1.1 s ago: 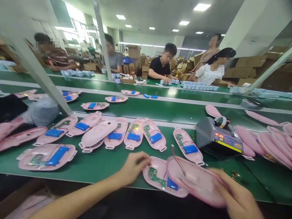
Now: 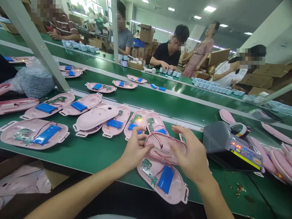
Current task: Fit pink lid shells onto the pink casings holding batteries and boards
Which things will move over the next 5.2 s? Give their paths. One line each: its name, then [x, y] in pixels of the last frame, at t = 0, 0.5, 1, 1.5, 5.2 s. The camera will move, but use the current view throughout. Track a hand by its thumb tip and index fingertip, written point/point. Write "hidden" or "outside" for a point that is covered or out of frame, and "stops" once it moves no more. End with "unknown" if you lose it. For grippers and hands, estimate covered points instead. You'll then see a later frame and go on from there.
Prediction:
pink lid shell: [165, 148] [161, 150] [154, 144] [159, 149] [187, 105]
pink casing with battery and board: [100, 88] [100, 88] [100, 88] [100, 88] [158, 164]
left hand: [155, 145]/[144, 132] [151, 144]/[143, 140] [153, 141]/[150, 139] [152, 143]/[154, 139] [176, 174]/[162, 155]
right hand: [168, 139]/[169, 127] [151, 140]/[150, 139] [158, 142]/[153, 131] [238, 161]/[234, 166] unknown

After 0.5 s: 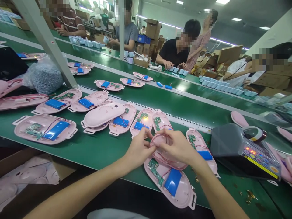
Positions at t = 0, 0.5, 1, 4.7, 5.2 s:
pink lid shell: [168, 151] [162, 145] [168, 150] [197, 106] [197, 106]
pink casing with battery and board: [109, 85] [109, 85] [109, 85] [164, 165] [169, 174]
left hand: [159, 145]/[151, 140] [162, 142]/[158, 140] [161, 144]/[162, 139] [185, 178]/[170, 156] [166, 182]/[171, 178]
right hand: [160, 141]/[158, 140] [167, 143]/[162, 132] [253, 169]/[247, 174] unknown

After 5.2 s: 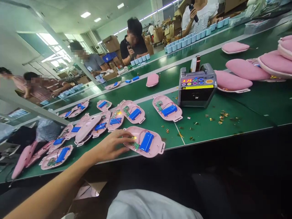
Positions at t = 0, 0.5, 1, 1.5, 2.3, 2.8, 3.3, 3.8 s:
pink lid shell: hidden [184, 158] [155, 122] [152, 125] [141, 128] [146, 128] [145, 125] [147, 123]
pink casing with battery and board: [143, 142] [137, 140] [132, 139] stops
left hand: [128, 146]/[135, 143] [126, 129]/[128, 133] [110, 125]/[114, 126] [118, 123]/[121, 121] [120, 124]/[119, 121] [119, 127]/[117, 123] [120, 126]/[124, 121] [117, 126]/[119, 122]

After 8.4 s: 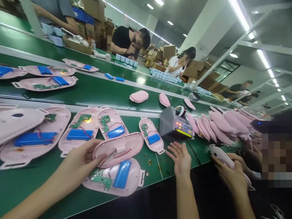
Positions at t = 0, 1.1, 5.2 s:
pink lid shell: [118, 150] [128, 149] [133, 93]
left hand: [108, 154]/[108, 146] [100, 162]/[106, 150] [118, 173]/[117, 158]

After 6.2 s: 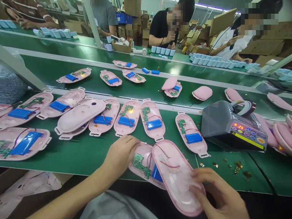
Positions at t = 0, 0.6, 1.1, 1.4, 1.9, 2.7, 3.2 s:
pink lid shell: [177, 176] [172, 158] [160, 149] [155, 143] [148, 140] [149, 143] [153, 142]
left hand: [138, 144]/[141, 145] [129, 148]/[135, 149] [136, 144]/[131, 145] [138, 140]/[139, 138] [143, 139]/[136, 141] [137, 142]/[136, 140] [136, 147]/[133, 145]
right hand: [192, 183]/[193, 180] [187, 151]/[178, 147] [178, 147]/[165, 145] [169, 137]/[158, 136] [254, 147]/[231, 146] [140, 137]/[140, 142] [142, 137]/[149, 133]

